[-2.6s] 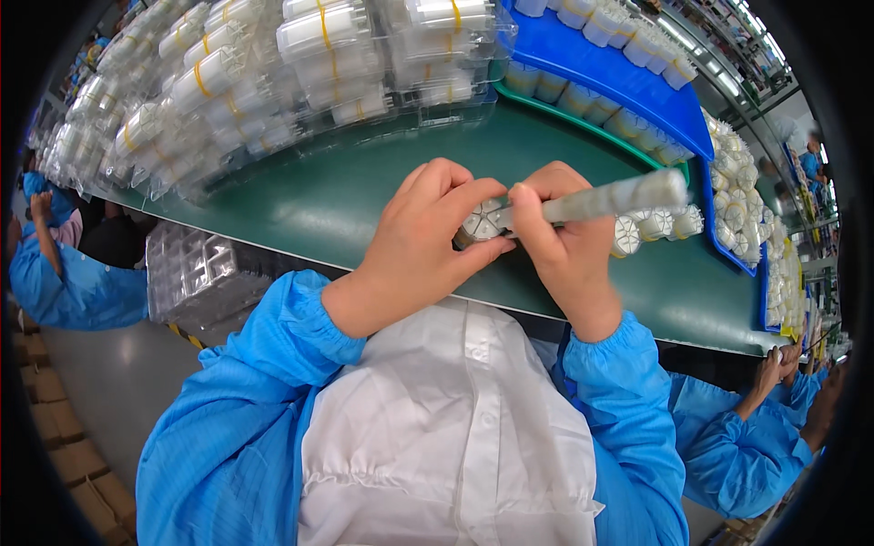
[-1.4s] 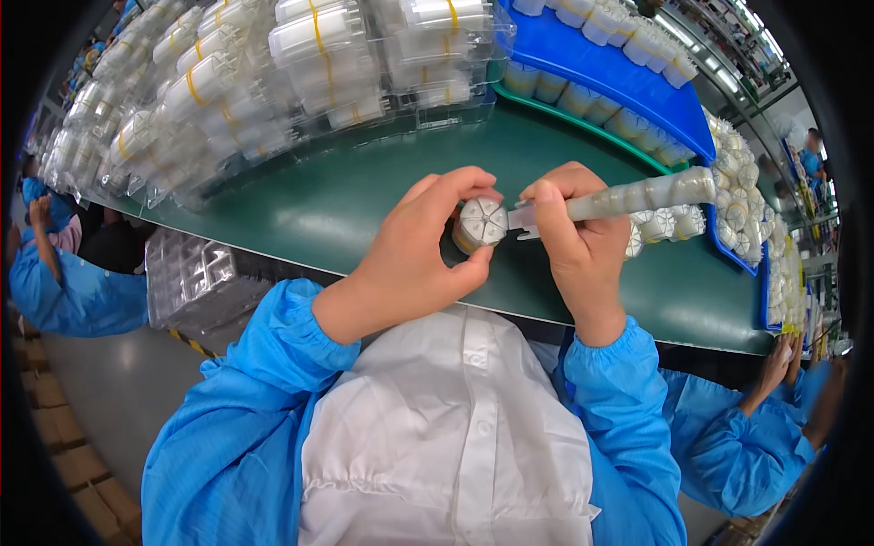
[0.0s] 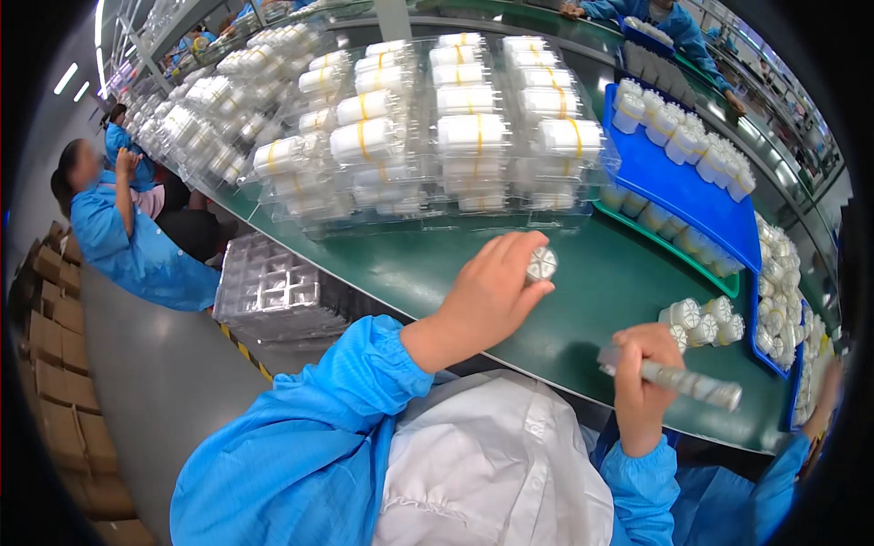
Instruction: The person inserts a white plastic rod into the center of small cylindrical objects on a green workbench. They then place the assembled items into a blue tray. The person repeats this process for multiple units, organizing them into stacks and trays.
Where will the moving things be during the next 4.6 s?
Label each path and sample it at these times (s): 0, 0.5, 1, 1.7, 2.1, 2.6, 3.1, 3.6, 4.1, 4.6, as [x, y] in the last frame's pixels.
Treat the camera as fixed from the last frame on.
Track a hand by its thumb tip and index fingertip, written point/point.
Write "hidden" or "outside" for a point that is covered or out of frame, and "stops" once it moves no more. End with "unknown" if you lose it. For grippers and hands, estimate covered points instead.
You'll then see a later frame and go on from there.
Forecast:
tape-wrapped rod tool with metal tip: [669, 377] [701, 415] hidden [727, 345] [697, 319] [698, 320] [700, 324] [702, 322] [699, 327] [697, 333]
white cylindrical bundle with yellow band: [673, 337] [673, 337] [673, 339] [605, 325] [608, 327] [609, 324] [607, 325] [608, 322] [608, 323] [605, 338]
left hand: [548, 289]/[544, 244] [534, 285]/[534, 233] [656, 366]/[683, 325] [596, 347]/[615, 303] [599, 347]/[626, 306] [600, 343]/[626, 289] [598, 342]/[623, 291] [595, 339]/[621, 284] [594, 339]/[622, 285] [600, 360]/[617, 319]
right hand: [626, 343]/[625, 347] [669, 371]/[671, 372] unknown

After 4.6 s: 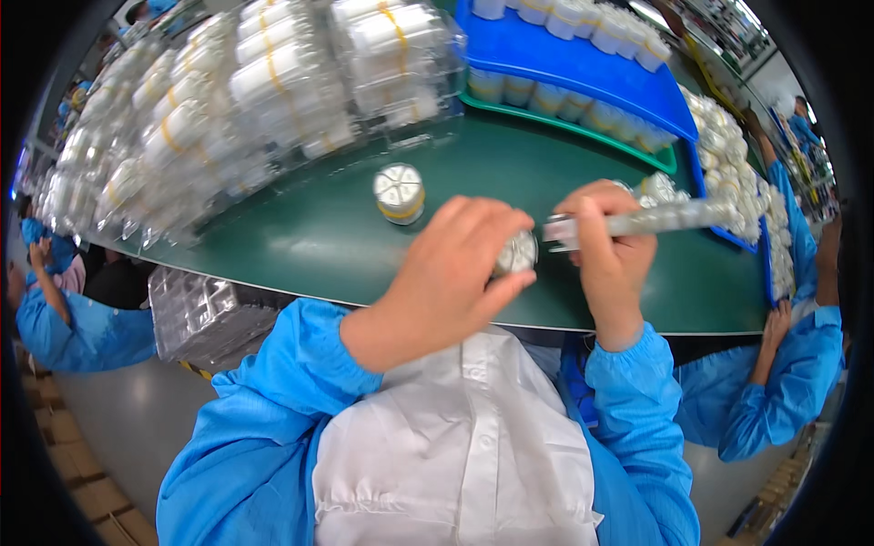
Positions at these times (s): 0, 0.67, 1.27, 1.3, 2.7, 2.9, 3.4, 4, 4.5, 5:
tape-wrapped rod tool with metal tip: [636, 222] [615, 222] [602, 227] [601, 227] [594, 210] [595, 210] [593, 214] [572, 245] [558, 261] [569, 264]
white cylindrical bundle with yellow band: [513, 254] [405, 178] hidden hidden hidden hidden hidden hidden hidden hidden
clear plastic compartment tray: [191, 300] [191, 300] [191, 300] [191, 300] [181, 301] [183, 299] [147, 319] hidden [213, 46] [241, 26]
left hand: [519, 280]/[524, 228] [417, 202]/[397, 153] [155, 93]/[142, 79] [159, 89]/[147, 79] [233, 312]/[233, 308] [223, 308]/[226, 305] [157, 311]/[156, 298] unknown
right hand: [574, 200]/[570, 215] [555, 212]/[562, 223] [546, 217]/[555, 228] [546, 217]/[555, 228] [545, 209]/[553, 221] [547, 209]/[555, 222] [544, 211]/[552, 224] [520, 240]/[531, 245] [513, 247]/[529, 250] [517, 248]/[531, 251]

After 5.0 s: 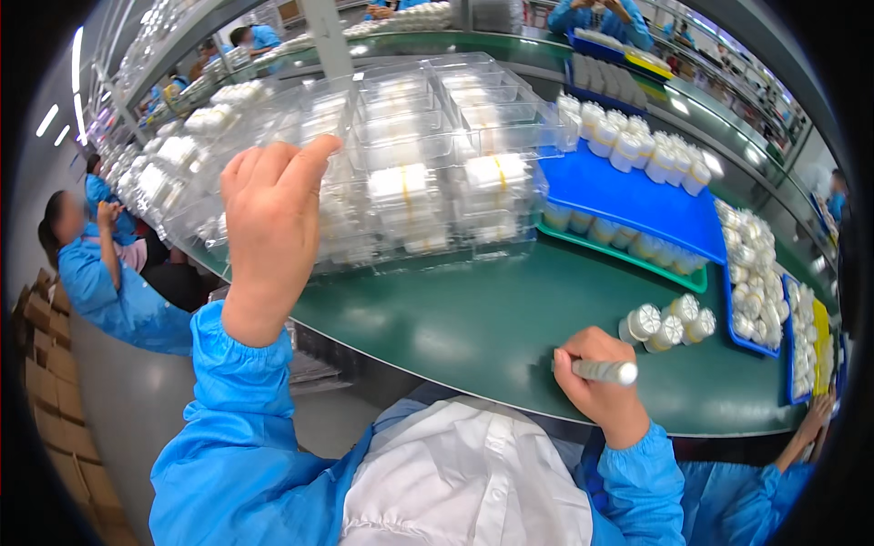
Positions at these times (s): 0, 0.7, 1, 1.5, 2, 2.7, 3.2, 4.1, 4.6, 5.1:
tape-wrapped rod tool with metal tip: [597, 370] outside [723, 404] [642, 287] [643, 285] [641, 283] [644, 287] [651, 304] [741, 377] [688, 315]
white cylindrical bundle with yellow band: [639, 324] [639, 324] [628, 315] [555, 315] [553, 312] [556, 316] [558, 315] [555, 311] [535, 286] [535, 286]
white cylindrical bundle with yellow band: [664, 333] [664, 333] [664, 333] [664, 333] [664, 333] [664, 333] [664, 333] [664, 333] [666, 330] [608, 327]
left hand: [314, 173]/[331, 148] [613, 324]/[631, 291] [622, 336]/[638, 295] [553, 336]/[570, 287] [554, 331]/[565, 283] [557, 334]/[568, 280] [556, 335]/[569, 283] [554, 328]/[563, 284] [658, 352]/[668, 308] [605, 349]/[617, 304]

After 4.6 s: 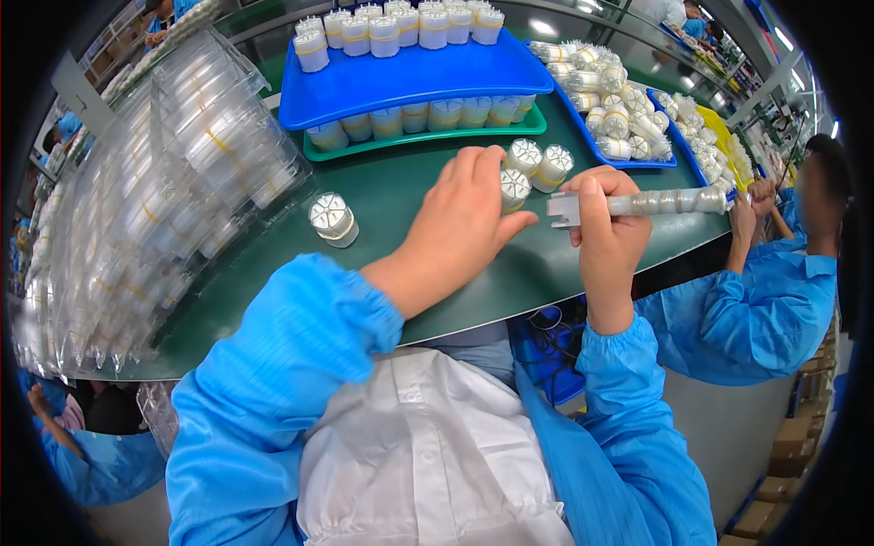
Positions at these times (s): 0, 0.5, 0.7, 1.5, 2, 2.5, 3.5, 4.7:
tape-wrapped rod tool with metal tip: [636, 203] [530, 163] [520, 168] [540, 164] [538, 165] [542, 164] [530, 177] [522, 198]
white cylindrical bundle with yellow band: [512, 190] [436, 218] [436, 218] [441, 221] [443, 223] [443, 223] [341, 208] hidden
left hand: [518, 217]/[503, 166] [451, 242]/[437, 189] [449, 236]/[439, 186] [453, 240]/[442, 184] [451, 241]/[438, 180] [450, 242]/[443, 182] [359, 231]/[338, 190] outside/[213, 2]
right hand: [579, 181]/[572, 195] [470, 170]/[477, 183] [460, 178]/[472, 189] [476, 168]/[482, 183] [474, 172]/[481, 187] [479, 171]/[485, 185] [478, 186]/[486, 197] [466, 199]/[482, 210]

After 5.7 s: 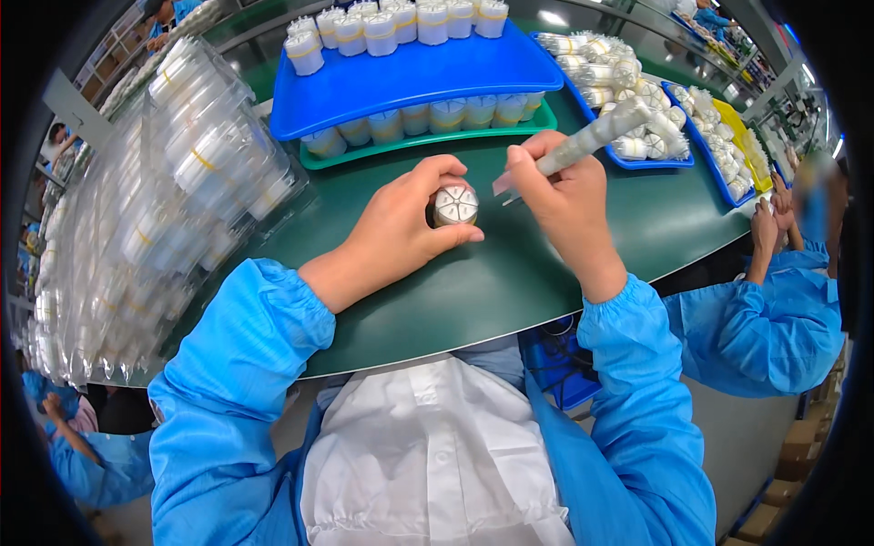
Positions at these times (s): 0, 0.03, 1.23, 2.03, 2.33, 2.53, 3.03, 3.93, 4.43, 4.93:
tape-wrapped rod tool with metal tip: [571, 150] [563, 150] [547, 156] [537, 161] [539, 160] [551, 175] [672, 197] [583, 168] stops
white cylindrical bundle with yellow band: [455, 207] [453, 208] [451, 212] [449, 211] [447, 214] [443, 212] [377, 199] stops
white cylindrical bundle with yellow band: [567, 169] [567, 169] [567, 169] [567, 169] [567, 169] [570, 169] [576, 172] [497, 206] stops
left hand: [476, 237]/[461, 165] [475, 239]/[459, 166] [465, 236]/[457, 175] [456, 235]/[450, 174] [460, 238]/[458, 170] [450, 232]/[448, 167] [567, 201]/[566, 140] [509, 226]/[497, 180] [504, 225]/[502, 182] [505, 227]/[498, 167]
right hand: [515, 149]/[520, 164] [504, 154]/[511, 167] [484, 161]/[491, 177] [479, 169]/[488, 182] [476, 169]/[486, 182] [485, 172]/[495, 184] [631, 170]/[623, 183] [523, 169]/[532, 182] [526, 162]/[530, 177] [528, 163]/[532, 177]

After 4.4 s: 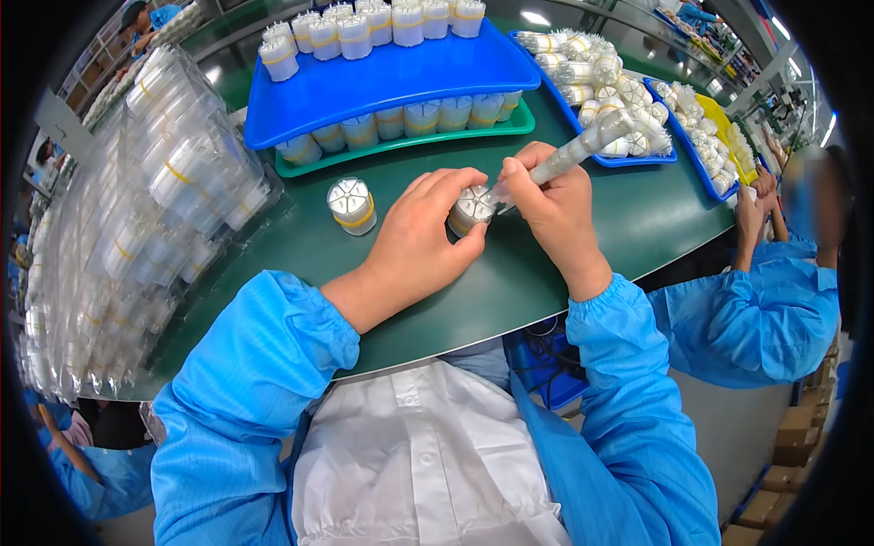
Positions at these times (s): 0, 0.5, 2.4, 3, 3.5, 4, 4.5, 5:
tape-wrapped rod tool with metal tip: [563, 160] [563, 162] [555, 176] [553, 180] [556, 185] [550, 184] [523, 175] [507, 195]
white cylindrical bundle with yellow band: [352, 206] [352, 206] hidden [78, 142] hidden hidden hidden hidden
white cylindrical bundle with yellow band: [472, 209] [471, 211] [362, 195] [86, 104] hidden hidden hidden hidden
left hand: [483, 228]/[480, 184] [483, 230]/[475, 169] [367, 216]/[346, 168] [92, 91]/[77, 92] [137, 67]/[124, 81] [167, 66]/[177, 51] [150, 37]/[165, 5] [446, 306]/[425, 228]
right hand: [504, 164]/[509, 179] [506, 164]/[510, 178] [515, 171]/[525, 186] [512, 177]/[524, 193] [509, 185]/[522, 198] [504, 185]/[518, 195] [491, 182]/[505, 187] [464, 222]/[483, 208]

